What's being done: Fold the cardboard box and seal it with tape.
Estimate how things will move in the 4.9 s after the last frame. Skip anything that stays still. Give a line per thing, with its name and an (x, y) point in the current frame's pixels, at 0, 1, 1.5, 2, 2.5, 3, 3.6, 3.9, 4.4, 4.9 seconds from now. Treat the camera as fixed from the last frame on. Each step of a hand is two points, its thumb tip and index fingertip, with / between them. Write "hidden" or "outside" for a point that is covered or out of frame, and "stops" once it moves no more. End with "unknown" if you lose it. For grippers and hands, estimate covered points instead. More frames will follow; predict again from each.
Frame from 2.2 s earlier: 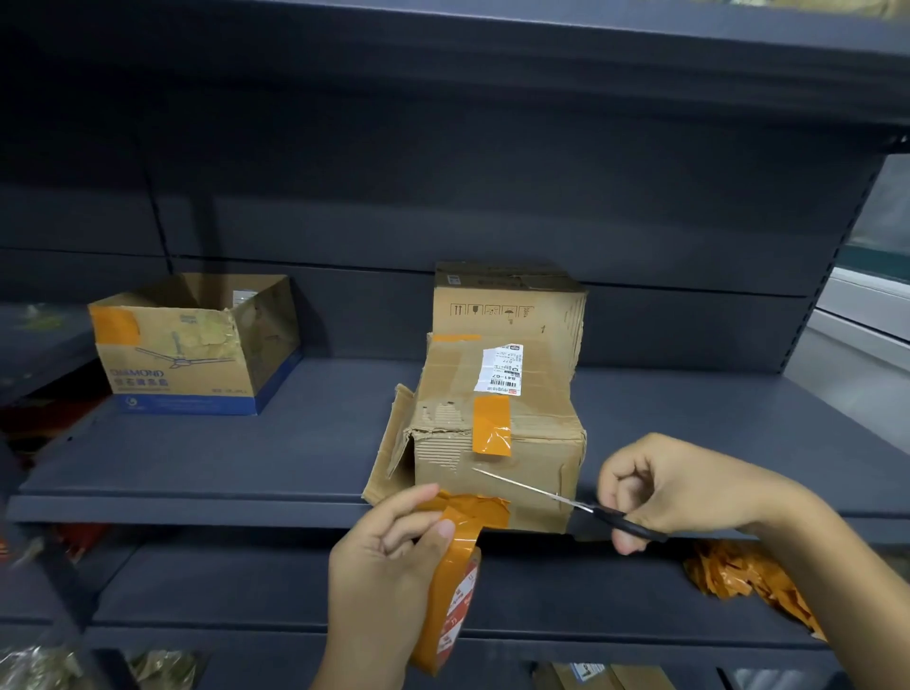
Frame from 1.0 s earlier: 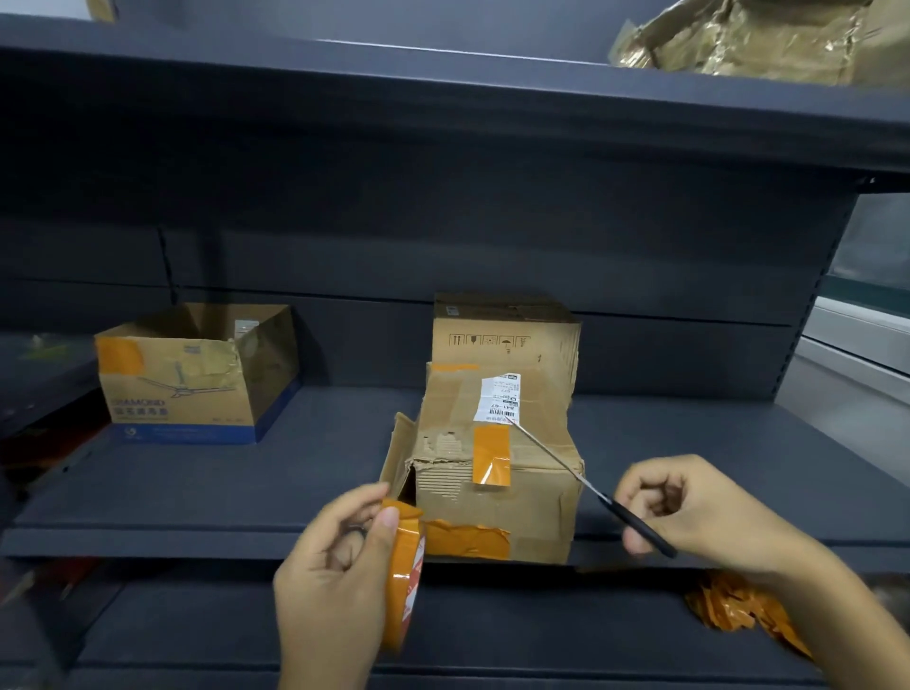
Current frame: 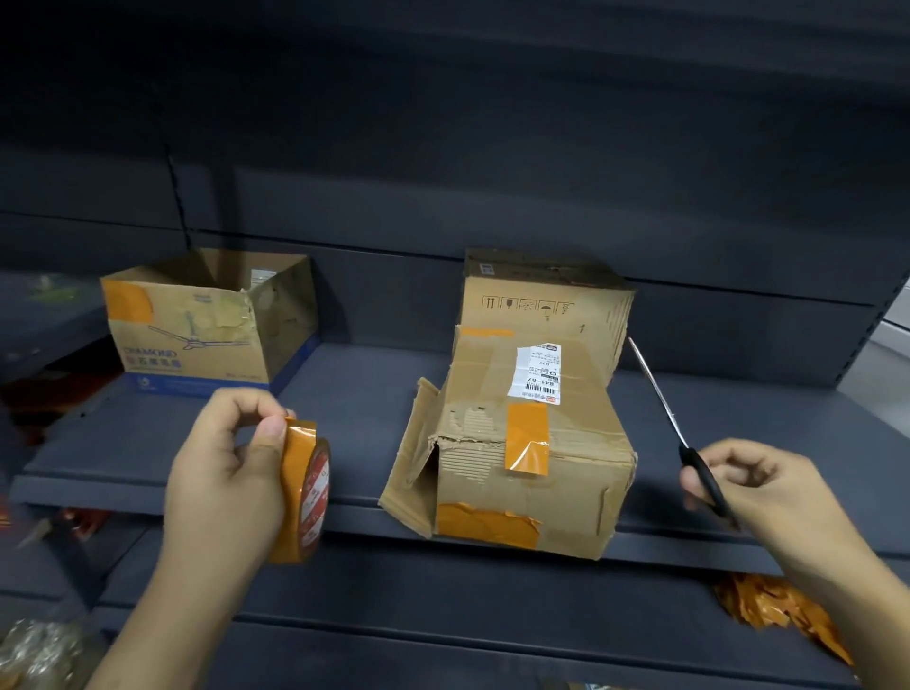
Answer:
orange tape roll: (301, 494) (285, 450) (333, 458) (333, 458) (333, 458) (333, 458) (333, 458) (335, 467) (330, 474) (344, 454)
black-handled scissors: (684, 447) (628, 496) hidden hidden hidden hidden hidden hidden hidden (653, 517)
left hand: (269, 415)/(284, 412) (381, 415)/(379, 413) (521, 423)/(533, 403) (537, 445)/(544, 419) (534, 453)/(535, 423) (531, 462)/(535, 430) (388, 369)/(402, 365) (391, 425)/(377, 423) (373, 420)/(374, 427) (317, 380)/(317, 390)
right hand: (679, 477)/(682, 479) (623, 498)/(651, 502) (563, 456)/(561, 417) (572, 463)/(563, 423) (544, 453)/(536, 430) (546, 457)/(537, 437) (547, 460)/(539, 438) (548, 461)/(539, 437) (549, 459)/(540, 435) (533, 461)/(526, 429)

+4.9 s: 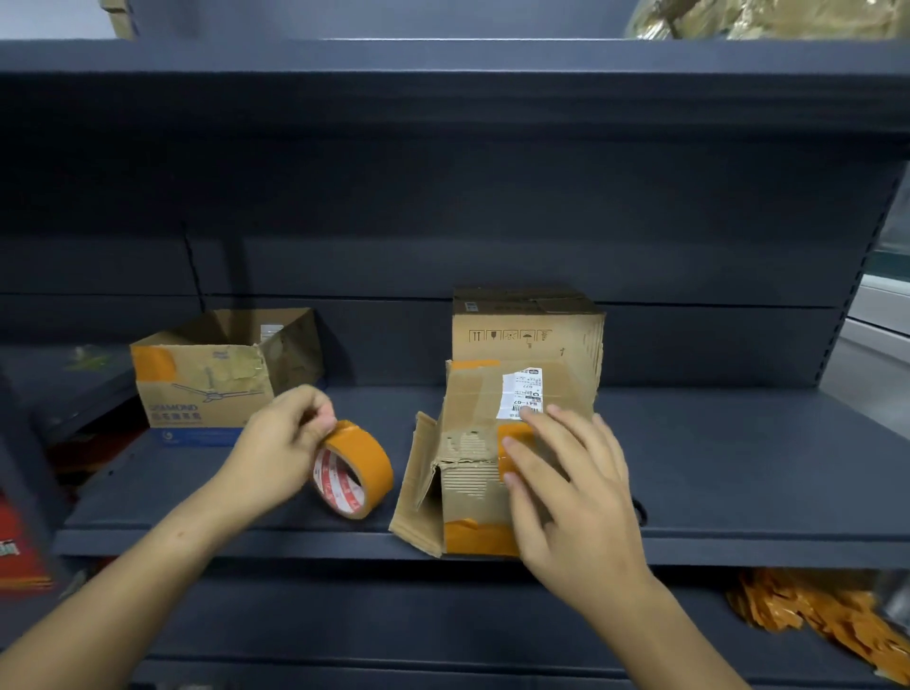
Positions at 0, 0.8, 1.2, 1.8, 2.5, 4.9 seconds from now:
orange tape roll: (351, 471) (451, 552) (486, 572) (481, 569) (484, 569) (480, 627)
left hand: (325, 417)/(327, 426) (462, 406)/(462, 423) (497, 387)/(497, 399) (494, 397)/(495, 408) (487, 406)/(492, 415) unknown
right hand: (517, 471)/(508, 443) (443, 537)/(469, 571) (467, 522)/(508, 586) (476, 535)/(505, 586) (476, 532)/(503, 582) (481, 525)/(495, 577)

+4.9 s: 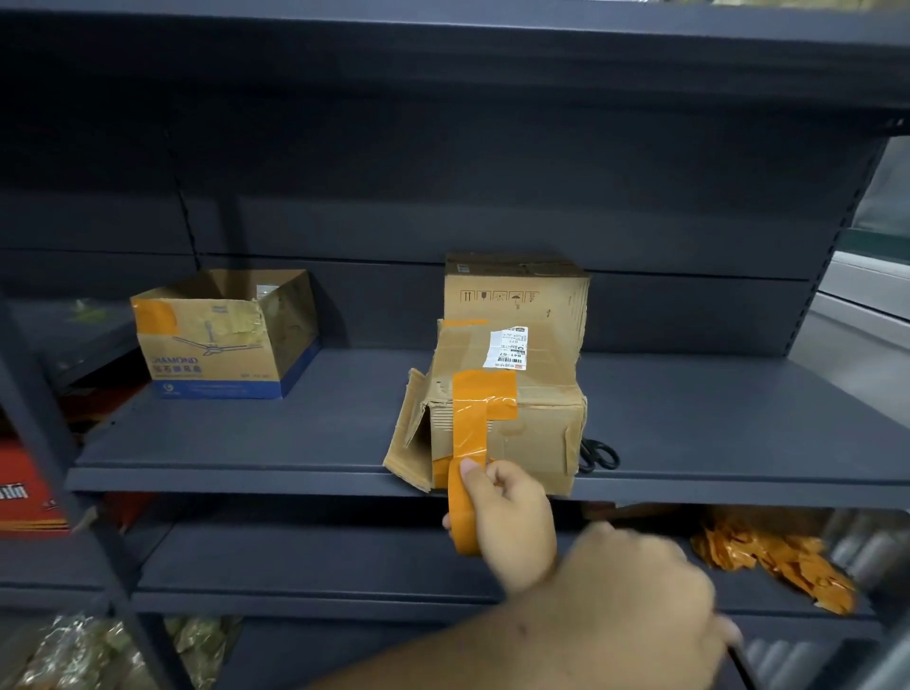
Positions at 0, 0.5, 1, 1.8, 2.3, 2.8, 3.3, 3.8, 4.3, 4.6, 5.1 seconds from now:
orange tape roll: (464, 509) (477, 511) (485, 513) (474, 514) (479, 516) (474, 516) (472, 518) (473, 519) (472, 520) (472, 518) (471, 513)
black-handled scissors: (596, 454) (596, 454) hidden hidden (627, 366) (583, 458) (572, 445) (566, 437) (549, 432) (535, 433) (530, 428)

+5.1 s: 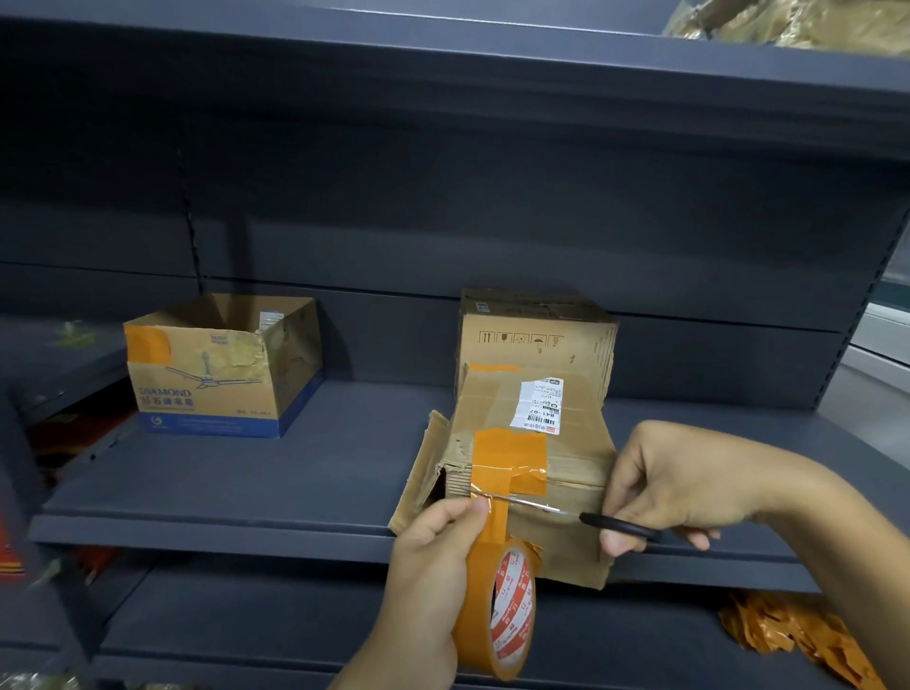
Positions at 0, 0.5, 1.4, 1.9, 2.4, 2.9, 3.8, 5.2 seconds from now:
orange tape roll: (498, 607) (502, 618) (434, 596) (358, 519) (348, 482) (384, 448) (312, 474) (354, 498)
black-handled scissors: (577, 516) (585, 517) (645, 500) (689, 464) (653, 511) (629, 523) (625, 506) (626, 509)
left hand: (469, 488)/(480, 489) (479, 511)/(481, 506) (405, 509)/(408, 472) (337, 441)/(336, 420) (339, 428)/(352, 415) (367, 419)/(379, 429) (387, 456)/(407, 423) (364, 455)/(393, 402)
right hand: (594, 549)/(602, 544) (602, 560)/(604, 541) (669, 554)/(661, 536) (709, 523)/(696, 496) (632, 506)/(675, 537) (622, 516)/(647, 524) (620, 513)/(632, 517) (615, 510)/(625, 528)

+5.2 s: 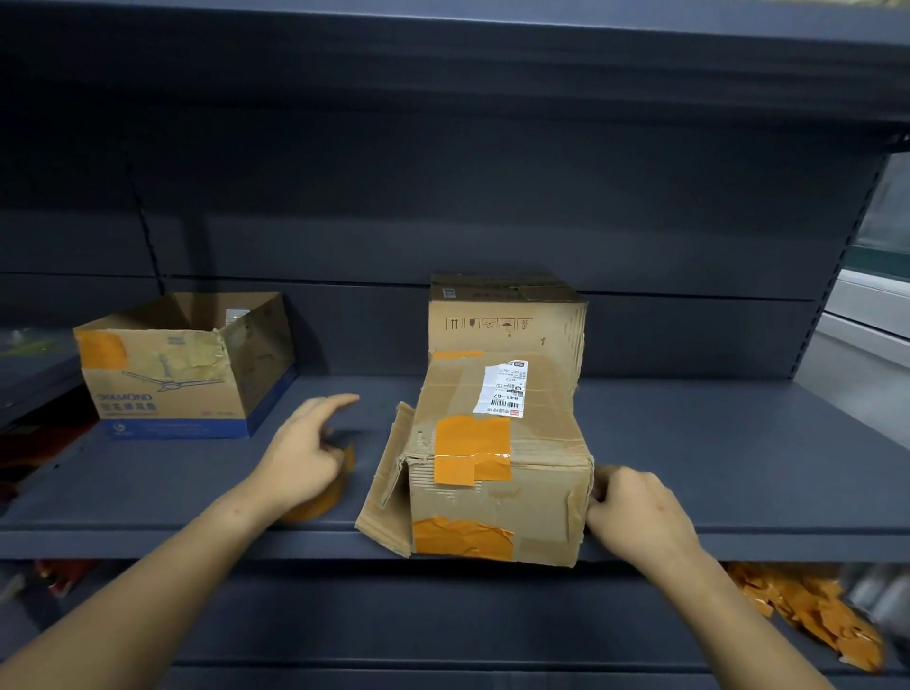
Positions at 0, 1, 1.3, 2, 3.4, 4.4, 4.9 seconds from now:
orange tape roll: (316, 495) (282, 474) (282, 474) (282, 474) (324, 476) (407, 586) (436, 637)
black-handled scissors: (597, 489) hidden hidden hidden hidden (605, 521) (605, 521)
left hand: (331, 450)/(358, 395) (454, 457)/(457, 425) (462, 465)/(459, 423) (396, 420)/(404, 392) (310, 405)/(313, 409) (438, 396)/(441, 413) (444, 375)/(450, 389)
right hand: (586, 491)/(596, 509) (471, 465)/(461, 443) (478, 464)/(469, 446) (482, 469)/(472, 456) (474, 463)/(484, 434) (417, 510)/(460, 570) (448, 510)/(450, 577)

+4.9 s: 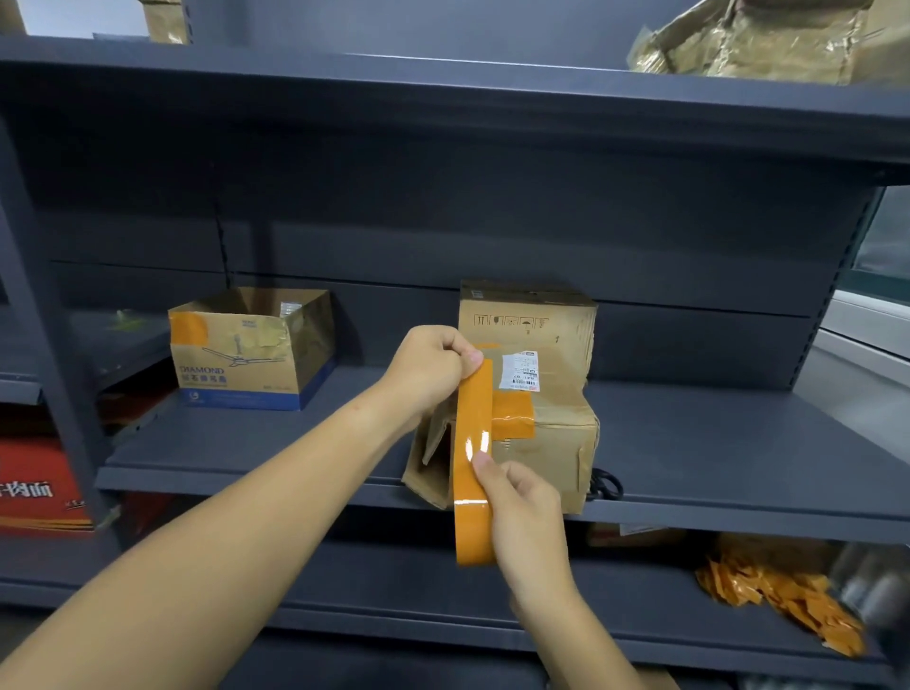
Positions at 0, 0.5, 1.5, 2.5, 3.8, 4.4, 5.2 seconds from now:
black-handled scissors: (603, 485) (603, 485) (603, 485) (603, 485) (651, 409) (569, 471) (537, 455)
left hand: (476, 352)/(481, 362) (471, 361)/(475, 372) (474, 380)/(473, 362) (459, 458)/(460, 461) (453, 446)/(457, 449) (453, 452)/(455, 450) (443, 452)/(451, 450)
right hand: (478, 449)/(477, 500) (481, 463)/(476, 499) (467, 481)/(478, 520) (466, 475)/(472, 513) (663, 433)/(665, 444) (577, 516)/(595, 493) (555, 492)/(555, 481)

